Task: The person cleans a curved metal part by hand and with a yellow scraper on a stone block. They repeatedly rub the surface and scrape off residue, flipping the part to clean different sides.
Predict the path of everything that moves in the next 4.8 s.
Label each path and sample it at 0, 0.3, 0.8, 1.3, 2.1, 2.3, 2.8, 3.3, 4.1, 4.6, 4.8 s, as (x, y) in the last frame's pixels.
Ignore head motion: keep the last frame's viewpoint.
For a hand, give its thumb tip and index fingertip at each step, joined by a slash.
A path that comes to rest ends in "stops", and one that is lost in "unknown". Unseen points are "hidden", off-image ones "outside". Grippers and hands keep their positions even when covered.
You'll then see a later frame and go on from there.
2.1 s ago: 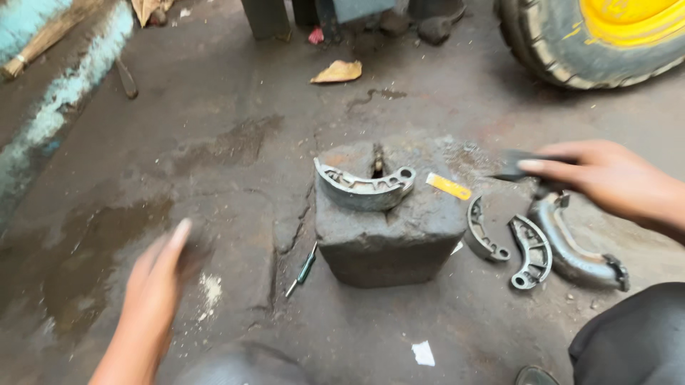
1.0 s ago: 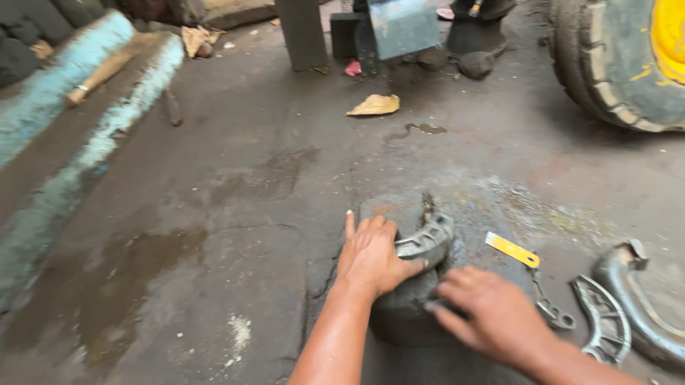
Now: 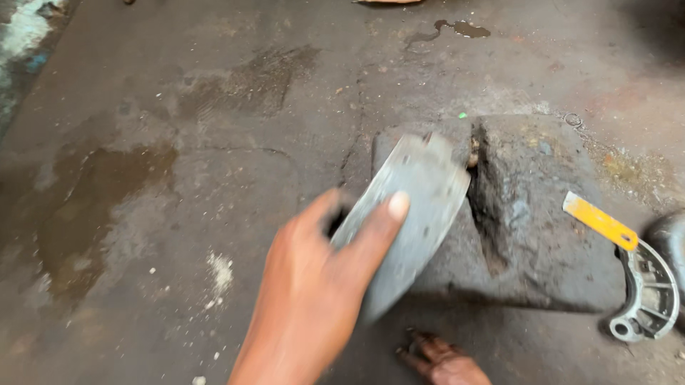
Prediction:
curved metal brake shoe: (405, 225) (422, 295) (409, 279) (421, 274) (427, 242) (427, 240) (430, 234) (423, 247) (425, 232) stops
dark piece of sandpaper: (412, 328) (438, 308) (485, 272) (449, 248) (459, 231) (454, 247) (454, 229) (446, 243) (449, 236) stops
left hand: (392, 217)/(352, 220) (399, 292)/(382, 300) (398, 263)/(381, 266) (430, 283)/(407, 262) (435, 282)/(407, 260) (431, 278)/(407, 253) (431, 267)/(407, 241) (431, 272)/(403, 247) (426, 270)/(405, 233) stops
right hand: (426, 380)/(407, 357) outside/(413, 371) (461, 285)/(464, 275) (443, 251)/(452, 242) (443, 234)/(452, 229) (441, 243)/(451, 238) (434, 235)/(449, 224) (430, 241)/(449, 227) (432, 243)/(440, 239) stops

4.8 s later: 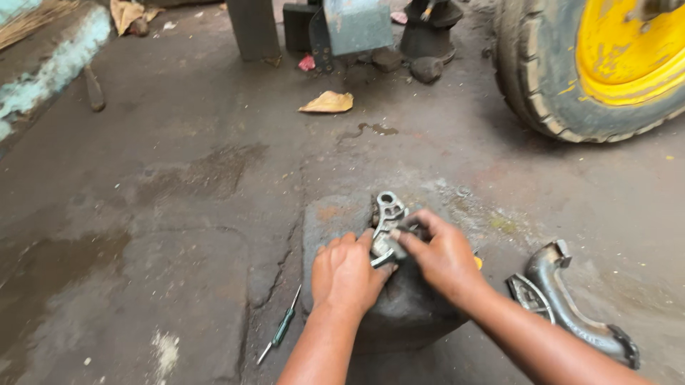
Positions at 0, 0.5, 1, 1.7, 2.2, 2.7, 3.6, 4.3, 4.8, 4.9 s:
curved metal brake shoe: (386, 233) (385, 234) (385, 232) (382, 225) (380, 223) (378, 220) (380, 223) (372, 222) stops
dark piece of sandpaper: (407, 233) (403, 240) (404, 246) (412, 233) (408, 238) (417, 219) (406, 249) (400, 233) (383, 248) (397, 234)
left hand: (388, 271)/(369, 236) (386, 268)/(367, 237) (383, 270)/(368, 240) (384, 266)/(361, 232) (385, 266)/(360, 231) (384, 264)/(360, 228) (383, 264)/(360, 228) (376, 269)/(355, 225) stops
right hand: (392, 242)/(399, 237) (394, 247)/(401, 238) (390, 252)/(395, 248) (397, 241)/(400, 227) (394, 233)/(398, 244) (394, 231)/(401, 233) (384, 245)/(392, 251) (384, 235)/(389, 242) (375, 240)/(379, 251) (377, 237)/(381, 248)

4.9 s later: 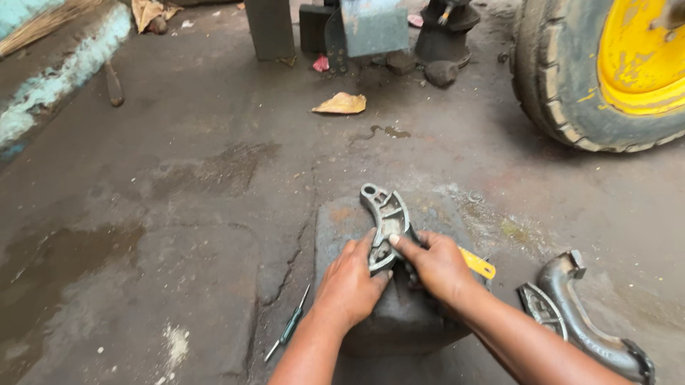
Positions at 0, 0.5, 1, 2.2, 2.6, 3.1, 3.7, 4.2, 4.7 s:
curved metal brake shoe: (389, 226) (392, 230) (396, 228) (390, 243) (386, 221) (385, 231) (384, 226) (384, 229) (388, 222)
dark piece of sandpaper: (411, 242) (394, 261) (414, 248) (424, 247) (411, 229) (416, 232) (418, 228) (403, 244) (409, 237)
left hand: (387, 278)/(370, 230) (386, 278)/(372, 229) (387, 281)/(373, 233) (390, 286)/(373, 239) (396, 273)/(379, 244) (389, 267)/(368, 239) (391, 267)/(368, 247) (394, 267)/(374, 247) (395, 267)/(372, 240)
right hand: (391, 244)/(394, 255) (387, 253)/(396, 256) (392, 255)/(402, 256) (400, 248)/(413, 251) (393, 240)/(409, 238) (395, 235)/(411, 228) (394, 238)/(406, 236) (394, 240)/(408, 237) (390, 244)/(399, 245)

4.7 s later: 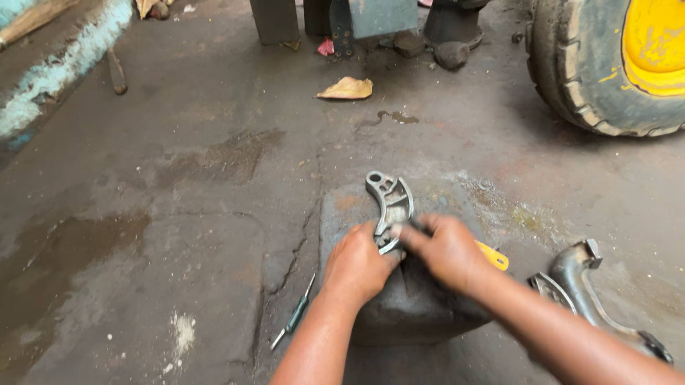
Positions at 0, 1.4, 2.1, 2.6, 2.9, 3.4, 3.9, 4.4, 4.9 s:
curved metal brake shoe: (393, 212) (391, 210) hidden hidden hidden (387, 256) (395, 200) (393, 210) (395, 209)
dark piece of sandpaper: (414, 227) (408, 225) hidden hidden hidden (416, 266) (432, 199) (410, 226) (408, 230)
right hand: (395, 234)/(404, 235) (394, 231)/(400, 234) (365, 301)/(377, 298) (361, 311)/(377, 305) (360, 312)/(377, 305) (401, 267)/(415, 260) (409, 211)/(416, 220) (398, 227)/(410, 225) (395, 231)/(407, 227)

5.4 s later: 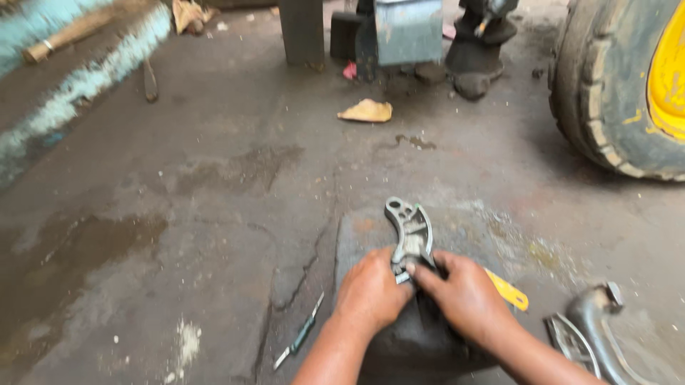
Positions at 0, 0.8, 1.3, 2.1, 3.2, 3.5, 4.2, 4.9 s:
curved metal brake shoe: (412, 237) (408, 238) (407, 237) (408, 255) (433, 295) (429, 289) (428, 283) (421, 285)
dark piece of sandpaper: (426, 263) (436, 255) (438, 250) (444, 256) (472, 224) (487, 220) (499, 243) (459, 250)
left hand: (413, 284)/(392, 257) (408, 283)/(390, 255) (411, 290)/(396, 259) (411, 297)/(390, 271) (422, 321)/(395, 296) (415, 334)/(392, 305) (400, 284)/(378, 267) (388, 223)/(365, 208)
right hand: (412, 264)/(420, 266) (417, 259)/(417, 270) (418, 259)/(421, 272) (424, 257)/(432, 272) (462, 226)/(463, 239) (477, 220)/(484, 231) (491, 250)/(487, 244) (462, 256)/(468, 245)

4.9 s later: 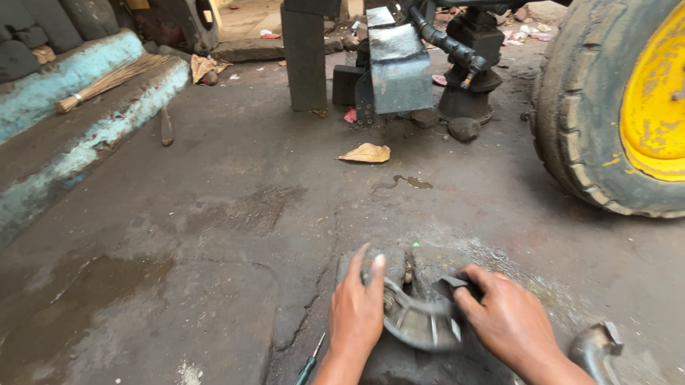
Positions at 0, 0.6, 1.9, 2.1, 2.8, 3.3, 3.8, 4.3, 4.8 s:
curved metal brake shoe: (420, 322) (420, 312) (418, 318) (418, 318) (422, 316) (419, 314) (417, 317) (417, 314) (414, 309)
dark piece of sandpaper: (455, 287) (438, 319) (438, 305) (432, 307) (433, 312) (431, 309) (429, 322) (435, 320) hidden
left hand: (386, 261)/(364, 246) (419, 299)/(395, 278) (415, 286)/(414, 277) (415, 286)/(414, 278) (418, 286)/(415, 279) (416, 286)/(410, 280) stops
right hand: (458, 292)/(463, 281) (446, 332)/(451, 314) (442, 301)/(454, 282) (441, 309)/(442, 295) (441, 338)/(434, 299) (439, 329)/(432, 308) (446, 345)/(429, 313) (459, 335)/(441, 305) (448, 337)/(430, 307)

